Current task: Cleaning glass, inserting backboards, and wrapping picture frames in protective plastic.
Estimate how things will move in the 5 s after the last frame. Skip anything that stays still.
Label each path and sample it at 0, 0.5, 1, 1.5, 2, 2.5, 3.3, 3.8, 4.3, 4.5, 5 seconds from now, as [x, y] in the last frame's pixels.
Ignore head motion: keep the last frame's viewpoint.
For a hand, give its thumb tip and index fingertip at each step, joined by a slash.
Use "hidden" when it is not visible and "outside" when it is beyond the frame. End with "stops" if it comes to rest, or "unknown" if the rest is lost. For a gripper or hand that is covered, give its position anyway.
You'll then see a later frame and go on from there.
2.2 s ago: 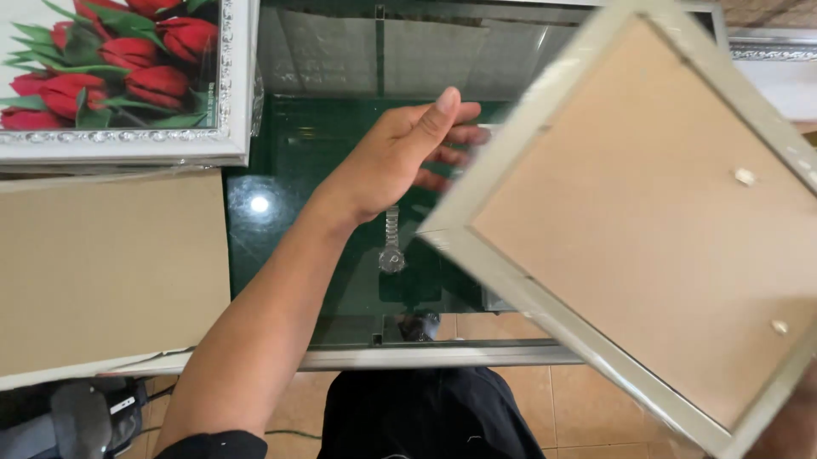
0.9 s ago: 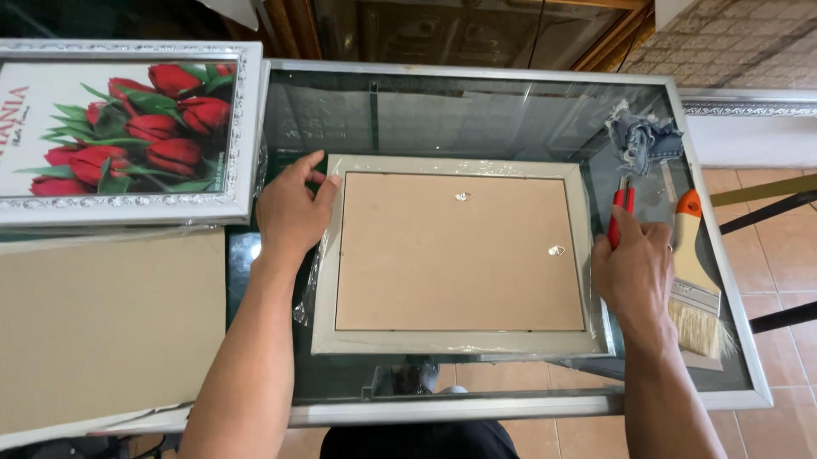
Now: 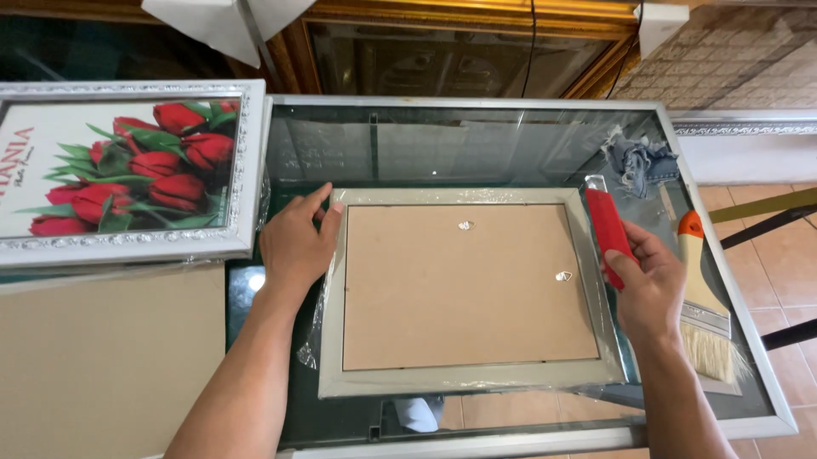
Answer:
red utility knife: [610, 233] [541, 231] [378, 234] [383, 377] [389, 207] [529, 201] [622, 292] [555, 282] [375, 222] [377, 272] [403, 362]
right hand: [611, 250]/[616, 222] [547, 262]/[550, 207] [383, 253]/[367, 211] [414, 397]/[363, 362] [417, 205]/[382, 203] [560, 202]/[524, 201] [621, 297]/[626, 297] [555, 298]/[550, 263] [384, 229]/[374, 209] [386, 280]/[375, 261] [438, 369]/[391, 356]

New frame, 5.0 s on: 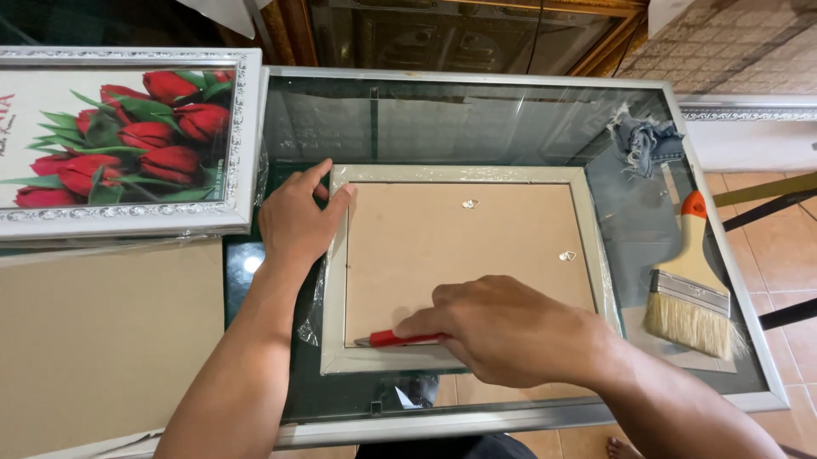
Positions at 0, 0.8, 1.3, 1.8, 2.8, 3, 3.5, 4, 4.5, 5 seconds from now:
red utility knife: [408, 338] [609, 287] [368, 191] [368, 330] [623, 179] [621, 188] [654, 343] [399, 200] [360, 303] [506, 314]
right hand: [444, 344]/[396, 332] [646, 303]/[603, 285] [398, 194]/[386, 179] [406, 338]/[383, 319] [645, 190]/[622, 175] [623, 197]/[611, 178] [663, 351]/[654, 338] [422, 209]/[408, 188] [394, 316]/[375, 292] [534, 323]/[495, 319]

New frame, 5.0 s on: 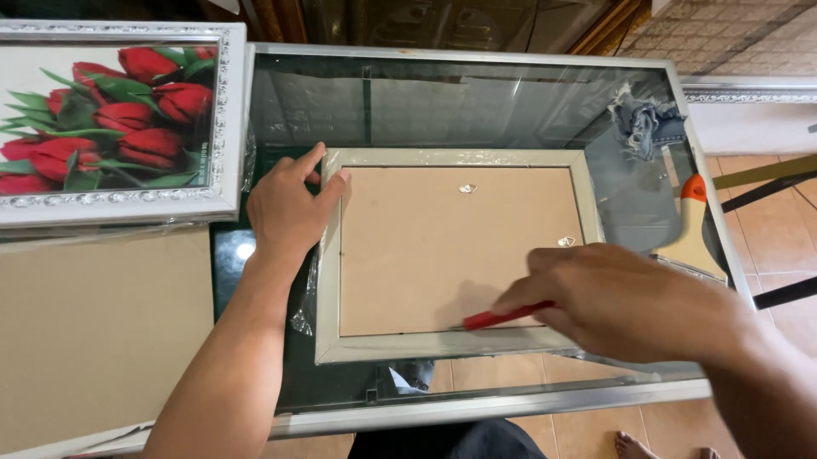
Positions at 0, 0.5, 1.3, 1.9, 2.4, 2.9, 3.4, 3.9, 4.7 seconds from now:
red utility knife: [511, 314] [694, 236] [607, 190] stops
left hand: [346, 179]/[322, 148] [348, 176]/[326, 148] [381, 176]/[375, 156] [386, 173]/[382, 170] [342, 249]/[333, 239] [342, 257]/[336, 241] [374, 341]/[364, 334] [389, 346]/[385, 346] [379, 312]/[372, 304]
right hand: [535, 319]/[494, 314] [681, 264]/[657, 243] [531, 181]/[531, 168] [538, 173]/[543, 162] [576, 242]/[585, 235] [579, 243]/[590, 239] [549, 346]/[552, 331] [543, 344]/[545, 332] [569, 292]/[572, 278]

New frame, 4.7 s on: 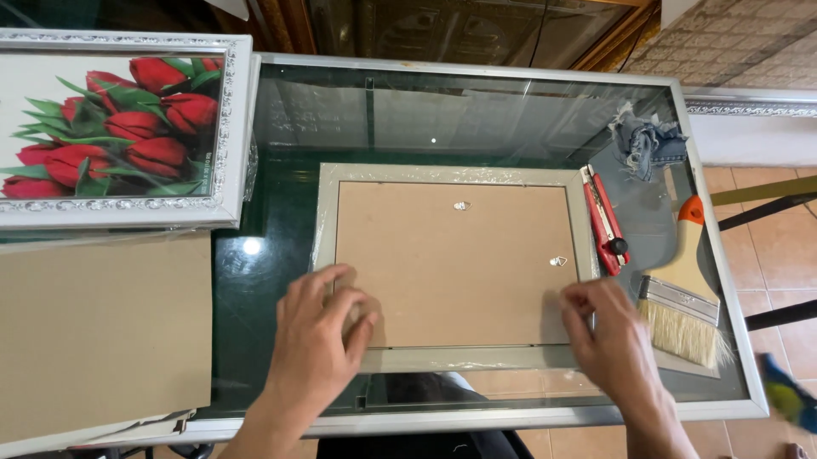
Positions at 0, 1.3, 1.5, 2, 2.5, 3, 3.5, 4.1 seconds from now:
left hand: [375, 322]/[367, 313] [381, 180]/[376, 179] [381, 180]/[376, 179] [376, 184]/[371, 183] stops
right hand: [568, 308]/[570, 293] [527, 189]/[533, 182] [528, 189]/[535, 182] [558, 255]/[570, 260] [562, 259]/[572, 269] [567, 260]/[567, 266] [567, 258]/[566, 267] [567, 255]/[579, 208]

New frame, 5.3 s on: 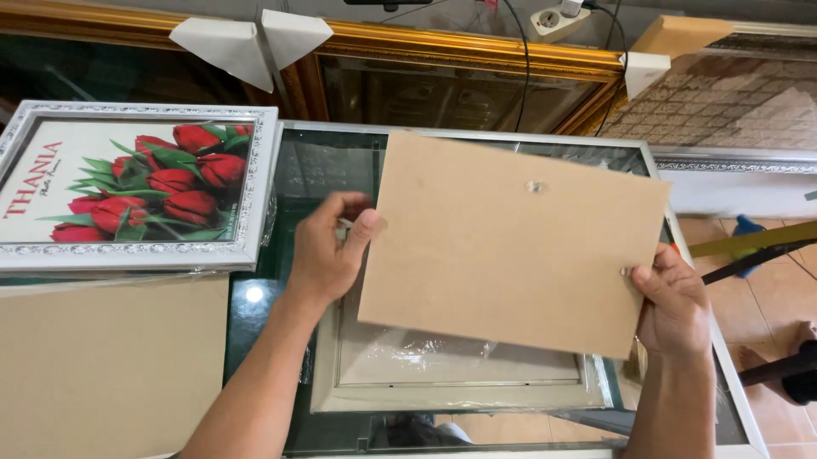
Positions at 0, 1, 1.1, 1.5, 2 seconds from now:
brown backboard with metal hangers: [511, 246] [459, 75] [458, 113] [438, 138] [442, 153]
clear plastic film piece: [428, 342] [428, 342] [432, 279] stops
left hand: [372, 215]/[360, 203] [360, 158]/[355, 145] [367, 163]/[364, 151] [369, 178]/[353, 161] [357, 198]/[356, 181]
right hand: [636, 271]/[628, 250] [523, 274]/[513, 243] [511, 288]/[511, 282] [512, 288]/[514, 290] [540, 278]/[536, 268]

